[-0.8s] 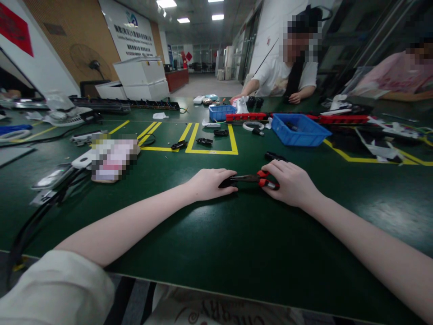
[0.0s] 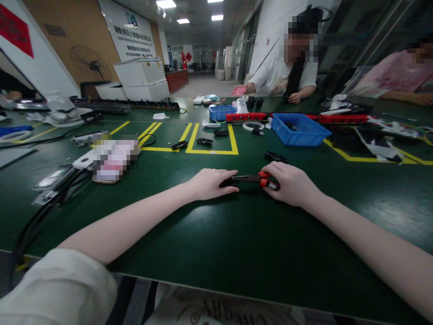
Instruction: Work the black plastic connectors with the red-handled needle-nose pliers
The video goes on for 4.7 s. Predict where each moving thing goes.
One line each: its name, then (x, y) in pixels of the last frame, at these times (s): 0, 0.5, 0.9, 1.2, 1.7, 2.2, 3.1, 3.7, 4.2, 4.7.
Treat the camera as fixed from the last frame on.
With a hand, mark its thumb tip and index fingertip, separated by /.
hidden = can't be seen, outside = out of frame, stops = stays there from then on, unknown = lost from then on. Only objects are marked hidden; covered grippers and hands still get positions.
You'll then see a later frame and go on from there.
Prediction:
black plastic connector: (228, 182) (229, 187) (228, 187) (229, 190) (230, 189) (232, 188) (232, 192) (230, 191) stops
left hand: (237, 190)/(239, 171) (238, 195)/(245, 175) (238, 196)/(245, 176) (239, 200)/(247, 181) (239, 197)/(245, 177) (241, 196)/(247, 180) (241, 203)/(237, 187) (240, 202)/(231, 188) (239, 202)/(233, 188) (238, 199)/(234, 187)
right hand: (265, 183)/(261, 175) (264, 185)/(260, 176) (264, 184)/(259, 176) (264, 185)/(258, 177) (263, 186)/(259, 178) (264, 186)/(261, 178) (263, 190)/(259, 181) (262, 186)/(256, 175) (266, 184)/(258, 178) (256, 189)/(259, 179)

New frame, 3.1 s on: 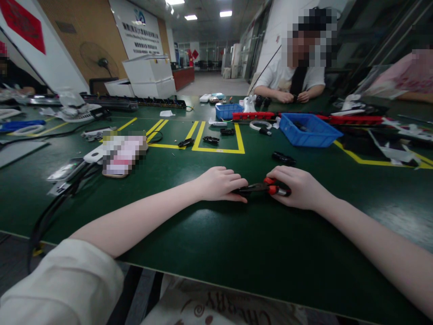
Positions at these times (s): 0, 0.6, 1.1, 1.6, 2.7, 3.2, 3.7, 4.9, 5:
left hand: (247, 203)/(243, 186) (246, 202)/(237, 188) (246, 202)/(239, 188) (245, 198)/(240, 187) (242, 198)/(242, 190) (240, 191)/(242, 188) (240, 187)/(242, 189) (240, 183)/(240, 186) (241, 183)/(239, 186)

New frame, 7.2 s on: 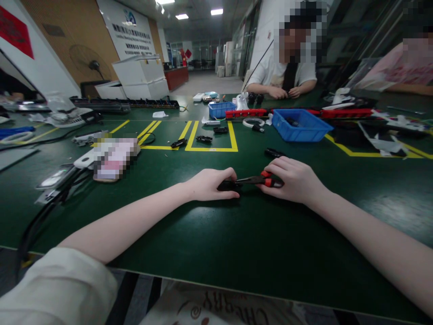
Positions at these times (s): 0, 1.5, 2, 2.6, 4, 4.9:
left hand: (238, 196)/(234, 184) (238, 196)/(243, 181) (239, 199)/(248, 181) (239, 201)/(246, 181) (239, 204)/(245, 182) (238, 193)/(240, 173)

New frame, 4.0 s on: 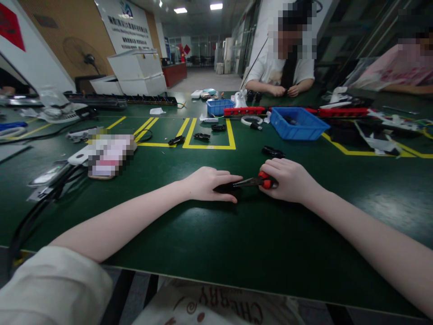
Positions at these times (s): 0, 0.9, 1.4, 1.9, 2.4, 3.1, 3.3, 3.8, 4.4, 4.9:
left hand: (236, 202)/(242, 179) (235, 190)/(238, 171) (236, 186)/(238, 173) (237, 193)/(240, 176) (236, 191)/(241, 174) (242, 194)/(242, 184) (242, 193)/(239, 186) (240, 193)/(241, 182) (240, 193)/(238, 186) (230, 197)/(234, 179)
right hand: (260, 182)/(264, 179) (259, 183)/(264, 181) (260, 181)/(262, 176) (254, 181)/(258, 174) (265, 176)/(255, 169) (258, 180)/(263, 172) (260, 178)/(264, 173) (256, 177)/(262, 178) (259, 175)/(265, 173) (261, 173)/(266, 171)

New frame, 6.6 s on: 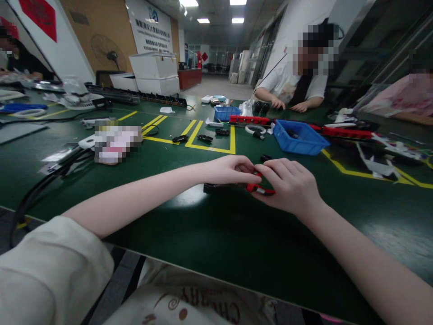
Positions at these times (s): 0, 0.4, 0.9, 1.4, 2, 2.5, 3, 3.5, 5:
left hand: (260, 181)/(255, 175) (223, 197)/(225, 179) (224, 194)/(221, 181) (225, 190)/(227, 176) (221, 191)/(225, 172) (220, 190)/(221, 180) (220, 189)/(224, 178) (219, 189)/(224, 180) (219, 191)/(222, 183)
right hand: (252, 186)/(251, 167) (253, 183)/(260, 170) (251, 184)/(256, 166) (250, 187)/(255, 172) (249, 188)/(256, 175) stops

